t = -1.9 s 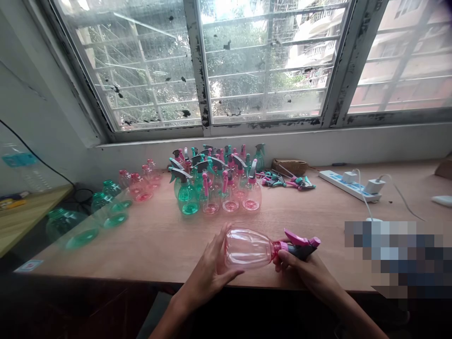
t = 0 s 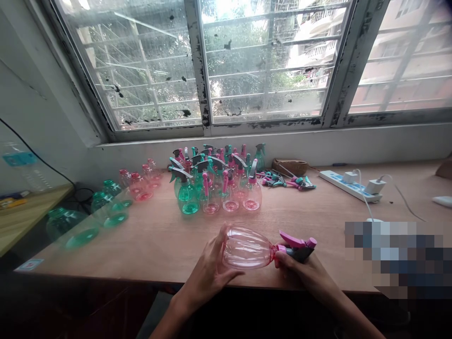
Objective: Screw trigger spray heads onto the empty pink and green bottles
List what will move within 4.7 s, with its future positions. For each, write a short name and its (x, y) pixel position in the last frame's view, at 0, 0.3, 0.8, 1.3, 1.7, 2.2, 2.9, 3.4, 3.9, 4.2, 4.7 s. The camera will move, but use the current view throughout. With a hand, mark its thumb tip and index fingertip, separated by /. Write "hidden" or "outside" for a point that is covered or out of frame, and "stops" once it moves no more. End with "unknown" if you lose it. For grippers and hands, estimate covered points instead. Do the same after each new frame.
left hand: (240, 270)/(224, 223) (243, 275)/(227, 224) (242, 274)/(229, 228) (242, 280)/(228, 227) (243, 283)/(229, 227) (243, 281)/(226, 224) (243, 279)/(228, 226) (240, 271)/(228, 225) (241, 270)/(228, 225) (242, 278)/(230, 228) (242, 275)/(229, 226)
right hand: (276, 250)/(278, 264) (279, 248)/(276, 256) (281, 246)/(277, 249) (280, 247)/(276, 250) (281, 247)/(277, 248) (279, 249)/(276, 257) (283, 245)/(278, 248) (282, 247)/(278, 252) (280, 246)/(276, 255) (281, 245)/(276, 250) (281, 245)/(277, 250)

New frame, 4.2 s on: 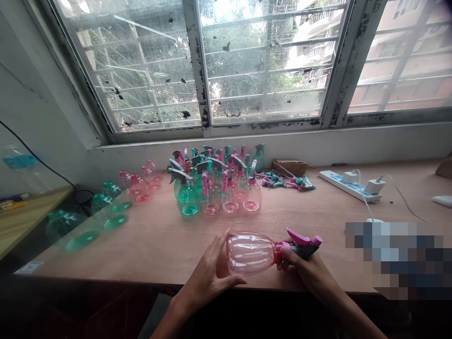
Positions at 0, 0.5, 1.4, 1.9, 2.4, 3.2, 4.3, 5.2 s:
right hand: (281, 246)/(276, 251) (281, 246)/(277, 251) (281, 247)/(277, 251) (282, 246)/(278, 251) (282, 246)/(277, 254) (281, 246)/(278, 257) (282, 247)/(278, 257) (282, 246)/(277, 264)

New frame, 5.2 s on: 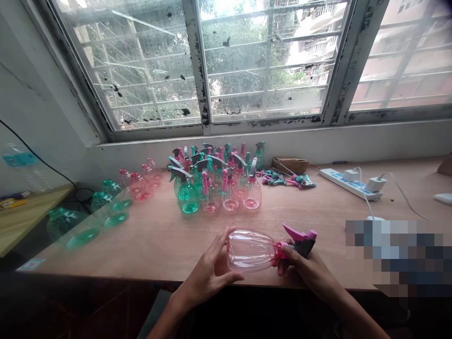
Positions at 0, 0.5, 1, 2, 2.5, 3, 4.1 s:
pink translucent bottle: (251, 250) (250, 249) (249, 254) (182, 238) (174, 216) (167, 199) (167, 199)
pink and grey trigger spray head: (299, 243) (299, 243) (297, 243) (194, 202) (174, 186) (159, 173) (159, 173)
pink translucent bottle: (141, 187) (141, 187) (141, 187) (141, 187) (141, 187) (141, 187) (141, 222)
left hand: (241, 276)/(228, 224) (240, 269)/(230, 224) (244, 280)/(238, 237) (182, 251)/(174, 230) unknown
right hand: (281, 244)/(277, 261) (281, 245)/(274, 262) (281, 244)/(280, 265) (277, 255)/(267, 258) (271, 261)/(265, 265) (272, 262)/(266, 266) (271, 254)/(270, 265)

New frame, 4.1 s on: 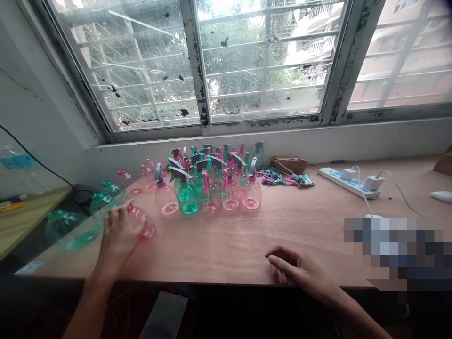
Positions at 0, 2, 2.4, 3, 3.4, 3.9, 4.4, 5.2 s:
pink translucent bottle: (141, 224) (231, 234) (233, 237) (243, 246) (237, 241) (241, 245) stops
pink and grey trigger spray head: hidden hidden (343, 254) (294, 261) (275, 244) (285, 255) stops
left hand: (148, 217)/(136, 203) (233, 247)/(220, 217) (234, 251)/(225, 220) (236, 260)/(238, 228) (236, 256)/(229, 223) (237, 258)/(225, 220) (243, 267)/(224, 219) (241, 265)/(225, 221)

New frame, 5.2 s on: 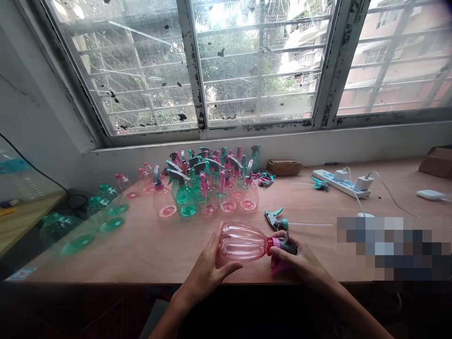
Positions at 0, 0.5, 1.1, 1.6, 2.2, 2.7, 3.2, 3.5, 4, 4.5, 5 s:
left hand: (239, 263)/(224, 221) (238, 262)/(222, 220) (240, 269)/(223, 221) (240, 271)/(225, 223) (237, 267)/(224, 222) (236, 265)/(224, 222) (239, 272)/(224, 221) (236, 266)/(225, 222) (238, 270)/(227, 223) (238, 269)/(225, 222) (239, 273)/(225, 222)

